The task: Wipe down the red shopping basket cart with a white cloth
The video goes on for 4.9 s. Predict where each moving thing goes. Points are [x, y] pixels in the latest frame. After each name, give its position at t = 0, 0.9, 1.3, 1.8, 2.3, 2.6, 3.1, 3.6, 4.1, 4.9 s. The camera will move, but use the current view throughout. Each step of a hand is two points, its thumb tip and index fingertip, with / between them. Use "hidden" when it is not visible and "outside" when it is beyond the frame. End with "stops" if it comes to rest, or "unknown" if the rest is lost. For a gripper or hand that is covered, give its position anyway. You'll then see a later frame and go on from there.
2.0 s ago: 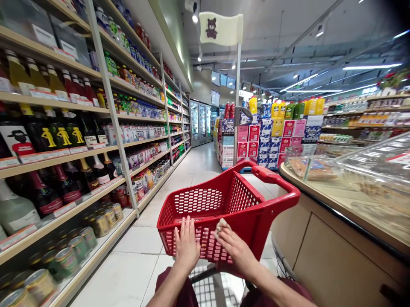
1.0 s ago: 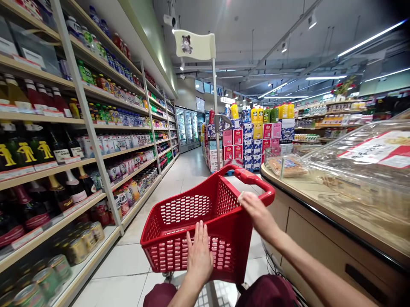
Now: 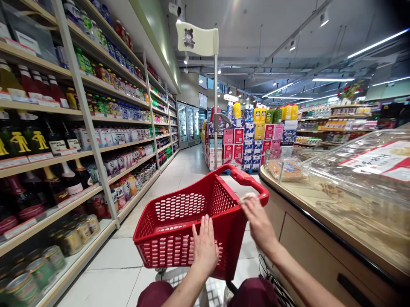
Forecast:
red shopping basket cart: [195, 224] [195, 213] [196, 209] [203, 204] [208, 201] [212, 199] [212, 198] stops
white cloth: [248, 200] [237, 190] [224, 191] [216, 200] [214, 220] [228, 218] [212, 217] [224, 216] [224, 223] [234, 232]
left hand: [211, 243]/[211, 218] [201, 236]/[200, 214] [195, 237]/[195, 215] [192, 243]/[187, 221] [204, 249]/[202, 225] [200, 238]/[199, 219] [202, 244]/[205, 222] [198, 244]/[203, 222] [199, 241]/[205, 221] [205, 241]/[209, 221]
right hand: [256, 212]/[244, 201] [235, 202]/[227, 194] [226, 203]/[216, 194] [219, 213]/[209, 203] [220, 231]/[211, 220] [228, 232]/[219, 219] [220, 234]/[211, 220] [221, 234]/[213, 221] [230, 243]/[221, 231] [239, 239]/[233, 230]

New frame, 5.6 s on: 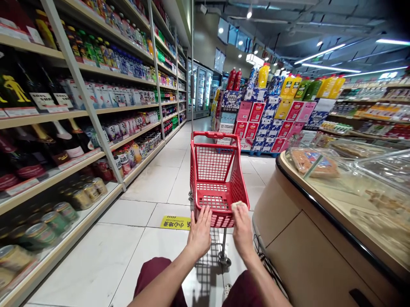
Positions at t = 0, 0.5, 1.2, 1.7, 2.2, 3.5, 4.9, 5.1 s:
white cloth: [238, 206] [224, 205] [225, 203] [240, 202] [228, 203] [218, 205] [222, 204] [236, 203]
left hand: [207, 233]/[212, 210] [202, 228]/[207, 207] [203, 227]/[207, 207] [199, 222]/[203, 202] [197, 223]/[205, 203] [203, 227]/[210, 206] stops
right hand: [240, 221]/[235, 206] [231, 222]/[224, 207] [231, 219]/[224, 204] [237, 216]/[232, 201] [231, 216]/[226, 201] [228, 216]/[222, 203] [231, 217]/[224, 203] [236, 216]/[229, 203]

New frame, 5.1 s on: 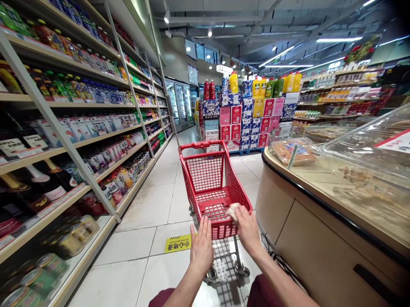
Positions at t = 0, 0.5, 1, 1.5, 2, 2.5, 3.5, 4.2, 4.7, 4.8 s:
red shopping basket cart: [213, 190] [212, 190] [212, 189] [213, 189] [212, 189] [211, 191] [203, 202] stops
white cloth: [233, 210] [226, 213] [222, 214] [234, 210] [220, 215] [244, 211] [239, 211] [224, 207] [237, 209] [235, 207]
left hand: [208, 242]/[212, 221] [210, 243]/[213, 222] [206, 242]/[208, 220] [204, 238]/[207, 218] [206, 232]/[208, 220] [231, 239]/[231, 223] [212, 230]/[211, 207] [204, 227]/[204, 208] [199, 226]/[197, 205] [197, 226]/[194, 206]
right hand: [236, 224]/[227, 211] [235, 225]/[226, 211] [232, 228]/[221, 215] [236, 224]/[226, 211] [230, 228]/[220, 218] [251, 224]/[241, 211] [246, 227]/[238, 211] [239, 222]/[230, 207] [237, 220]/[231, 204] [234, 219]/[230, 203]

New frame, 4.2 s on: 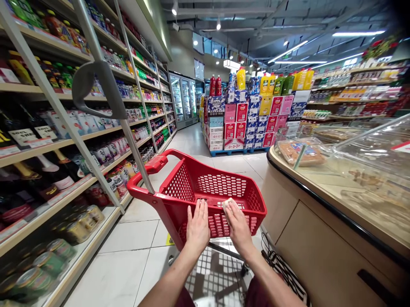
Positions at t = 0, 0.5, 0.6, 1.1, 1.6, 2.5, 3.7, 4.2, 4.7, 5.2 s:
white cloth: [227, 204] [241, 206] [238, 204] [206, 203] [209, 202] [227, 200] [250, 215] [237, 220] [214, 206] [201, 230]
left hand: [206, 222]/[207, 203] [201, 220]/[200, 200] [199, 220]/[197, 200] [194, 224]/[193, 203] [175, 216]/[175, 196] [189, 219]/[192, 200] [202, 219]/[203, 201] [197, 221]/[199, 202] [183, 221]/[185, 201] [170, 223]/[175, 202]
right hand: [241, 220]/[234, 204] [240, 217]/[234, 201] [237, 216]/[233, 200] [218, 216]/[210, 200] [211, 212]/[204, 198] [233, 216]/[223, 205] [251, 230]/[242, 217] [241, 229]/[232, 217] [218, 226]/[210, 216] [203, 230]/[193, 223]

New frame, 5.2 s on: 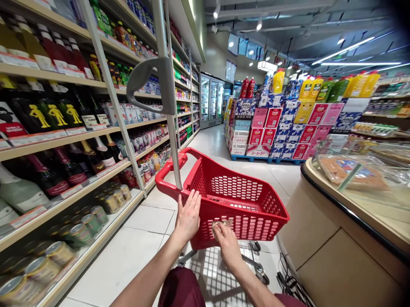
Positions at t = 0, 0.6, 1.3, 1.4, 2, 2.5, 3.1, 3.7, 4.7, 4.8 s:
white cloth: [221, 226] [191, 195] [212, 199] [215, 207] [234, 214] [245, 202] [254, 205] [274, 205] [266, 206] [255, 203]
left hand: [194, 212]/[200, 193] [167, 198]/[174, 182] [196, 204]/[203, 190] [196, 205]/[202, 191] [211, 212]/[216, 196] [218, 215]/[222, 198] [219, 217]/[223, 199] [223, 221]/[226, 201] stops
right hand: [223, 226]/[214, 217] [190, 214]/[184, 205] [218, 215]/[211, 204] [222, 218]/[214, 208] [241, 222]/[234, 210] [250, 214]/[244, 201] [263, 214]/[256, 202] [276, 213]/[268, 198] [270, 219]/[262, 204] [266, 219]/[258, 206]

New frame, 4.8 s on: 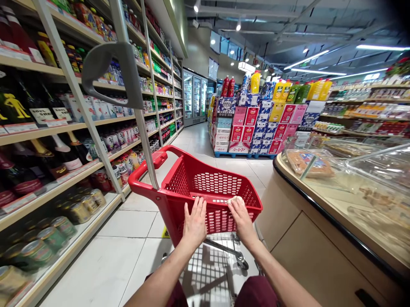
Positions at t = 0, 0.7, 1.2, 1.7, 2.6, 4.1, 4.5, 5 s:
white cloth: [233, 201] [232, 201] [238, 200] [232, 199] [254, 212] [218, 199] [207, 198] [187, 217]
left hand: [203, 223]/[206, 202] [198, 219]/[202, 200] [197, 220]/[200, 200] [190, 216]/[191, 196] [189, 216]/[192, 196] [187, 218]/[192, 198] [178, 214]/[183, 193] [157, 205]/[159, 187]
right hand: [243, 216]/[236, 203] [241, 214]/[234, 200] [239, 213]/[233, 199] [231, 211]/[225, 196] [257, 234]/[249, 218] [219, 226]/[212, 215] [209, 223]/[201, 212] [192, 225]/[180, 216]

